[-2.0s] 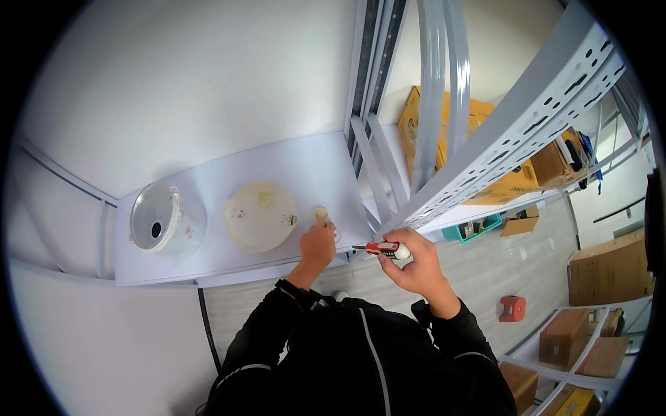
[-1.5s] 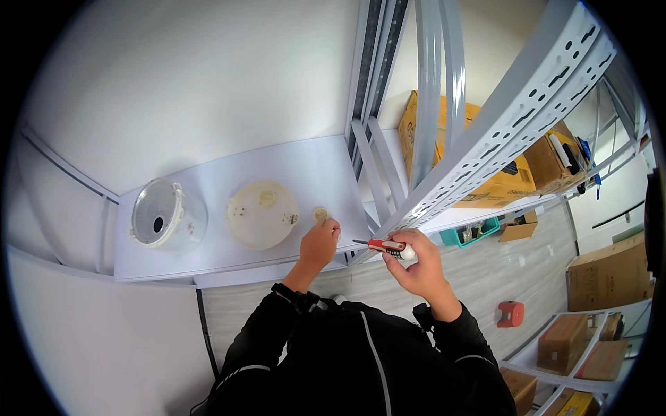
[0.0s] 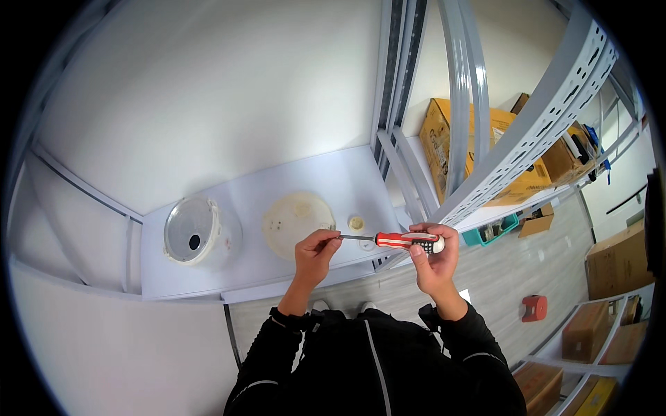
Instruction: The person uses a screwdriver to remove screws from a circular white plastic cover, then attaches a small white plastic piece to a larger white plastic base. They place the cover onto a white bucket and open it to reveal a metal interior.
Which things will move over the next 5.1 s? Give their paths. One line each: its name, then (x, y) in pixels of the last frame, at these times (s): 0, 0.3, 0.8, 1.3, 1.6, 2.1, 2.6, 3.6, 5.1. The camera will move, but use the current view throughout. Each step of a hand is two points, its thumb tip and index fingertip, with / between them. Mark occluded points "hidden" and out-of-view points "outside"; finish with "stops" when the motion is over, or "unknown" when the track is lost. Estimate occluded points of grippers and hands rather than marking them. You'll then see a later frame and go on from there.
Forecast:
red and white screwdriver: (401, 240) (393, 240) (383, 235) (366, 230) (361, 225) (343, 223) (329, 228) (325, 226) (318, 225)
small metal screw: (339, 236) (336, 236) (326, 232) (313, 230) (312, 229) (317, 224) (309, 231) (305, 231) hidden
left hand: (337, 240)/(338, 234) (333, 238)/(334, 233) (322, 235)/(325, 230) (314, 233)/(317, 228) (332, 236)/(331, 215) (333, 248)/(324, 222) (329, 258)/(325, 229) unknown
right hand: (411, 248)/(428, 228) (405, 249)/(421, 230) (396, 241)/(411, 222) (382, 243)/(385, 225) (372, 231)/(379, 211) (348, 232)/(350, 214) (338, 234)/(337, 216) (331, 232)/(332, 213) (321, 218)/(330, 202)

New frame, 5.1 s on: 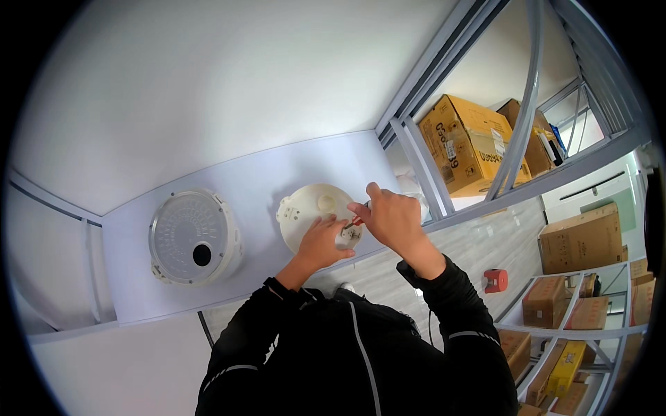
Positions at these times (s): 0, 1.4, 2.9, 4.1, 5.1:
red and white screwdriver: (357, 220) (361, 221) (455, 241) (488, 222) (478, 224)
left hand: (353, 254)/(346, 222) (353, 255)/(346, 219) (379, 232)/(377, 231) (398, 205)/(400, 205) (401, 217)/(406, 214)
right hand: (361, 213)/(371, 196) (360, 226)/(367, 201) (450, 247)/(464, 228) (487, 230)/(504, 219) (482, 234)/(494, 222)

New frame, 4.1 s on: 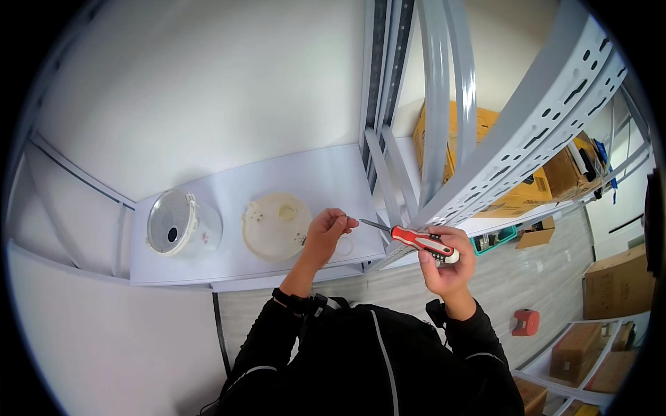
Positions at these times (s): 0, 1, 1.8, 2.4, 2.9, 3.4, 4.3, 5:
red and white screwdriver: (416, 240) (402, 241) (379, 255) (352, 254) (326, 248) (302, 247) (285, 238) (289, 232)
small metal screw: (352, 219) (346, 230) (329, 238) (301, 241) (276, 237) (279, 240) (271, 237) hidden
left hand: (343, 217)/(346, 217) (338, 229)/(343, 225) (321, 236)/(327, 234) (299, 239)/(307, 237) (276, 239)/(282, 230) (300, 261)/(298, 223) (307, 260)/(302, 226) (309, 259)/(304, 227)
right hand: (419, 251)/(441, 237) (412, 255)/(426, 240) (392, 271)/(398, 253) (362, 259)/(374, 245) (340, 247)/(350, 239) (305, 253)/(316, 240) (288, 243)/(290, 228) (291, 240)/(301, 225)

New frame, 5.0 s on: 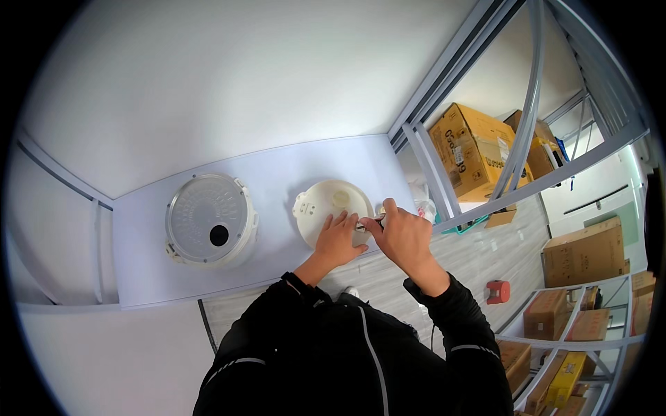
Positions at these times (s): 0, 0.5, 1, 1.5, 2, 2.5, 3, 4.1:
red and white screwdriver: (373, 220) (374, 224) (378, 223) (372, 220) (374, 221) (377, 219) (373, 221) (432, 217)
right hand: (376, 228)/(388, 213) (376, 223)/(391, 213) (376, 223)/(392, 210) (366, 219)/(383, 198) (374, 217)/(391, 203) (379, 217)/(391, 201) (376, 224)/(383, 204) (436, 215)/(446, 196)

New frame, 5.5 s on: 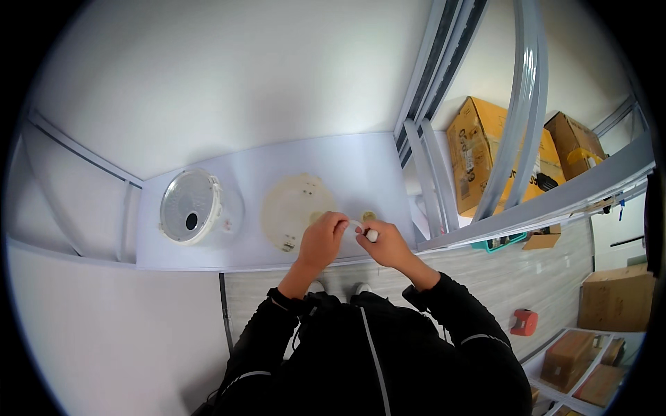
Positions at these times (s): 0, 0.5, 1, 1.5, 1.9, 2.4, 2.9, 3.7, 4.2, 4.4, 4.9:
red and white screwdriver: (371, 235) (338, 217) (338, 216) (338, 218) (340, 218) (343, 218) (354, 219) (412, 241) (426, 244) (426, 247) (420, 246)
small cream plastic cap: (368, 215) (368, 215) (368, 215) (368, 215) (368, 215) (368, 215) (370, 217) (374, 219) (407, 231) (405, 240) (396, 232)
translucent sealing ring: (353, 223) (318, 216) (321, 218) (320, 220) (319, 220) (321, 222) (317, 219) hidden hidden hidden hidden
left hand: (345, 225)/(343, 222) (314, 223)/(312, 215) (315, 220)/(315, 214) (316, 217)/(315, 216) (321, 227)/(318, 215) (319, 233)/(319, 217) (315, 227)/(314, 210) (378, 226)/(374, 207) (397, 242)/(405, 216) (392, 247)/(402, 220) (342, 231)/(331, 197)
right hand: (358, 237)/(359, 231) (330, 219)/(335, 216) (331, 217)/(336, 219) (331, 218)/(335, 219) (329, 216)/(335, 219) (337, 222)/(339, 218) (346, 220)/(352, 213) (396, 237)/(400, 228) (404, 248)/(406, 215) (404, 257)/(403, 224) (388, 248)/(401, 222)

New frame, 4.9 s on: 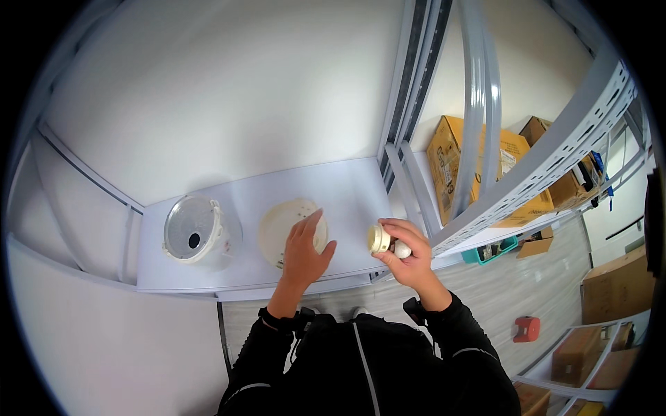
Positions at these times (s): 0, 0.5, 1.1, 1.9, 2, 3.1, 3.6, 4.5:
red and white screwdriver: (402, 249) (380, 249) (353, 254) hidden hidden (363, 236) (377, 241) (353, 224)
round white plastic cover: (291, 233) (291, 233) (294, 230) (314, 203) (316, 203) (317, 210) (296, 189) (314, 213)
small cream plastic cap: (379, 238) (361, 234) (335, 241) (351, 221) (352, 222) (347, 217) (331, 202) hidden
left hand: (333, 246)/(321, 215) (282, 254)/(251, 242) (289, 251)/(284, 243) (295, 235)/(286, 222) (296, 236)/(286, 222) (299, 246)/(287, 232) (281, 224)/(280, 204) (297, 231)/(300, 217)
right hand: (373, 253)/(382, 228) (353, 250)/(366, 226) (333, 254)/(338, 233) (357, 239)/(353, 221) (358, 239)/(353, 221) (343, 230)/(358, 211) (353, 226)/(363, 210) (326, 228)/(329, 206)

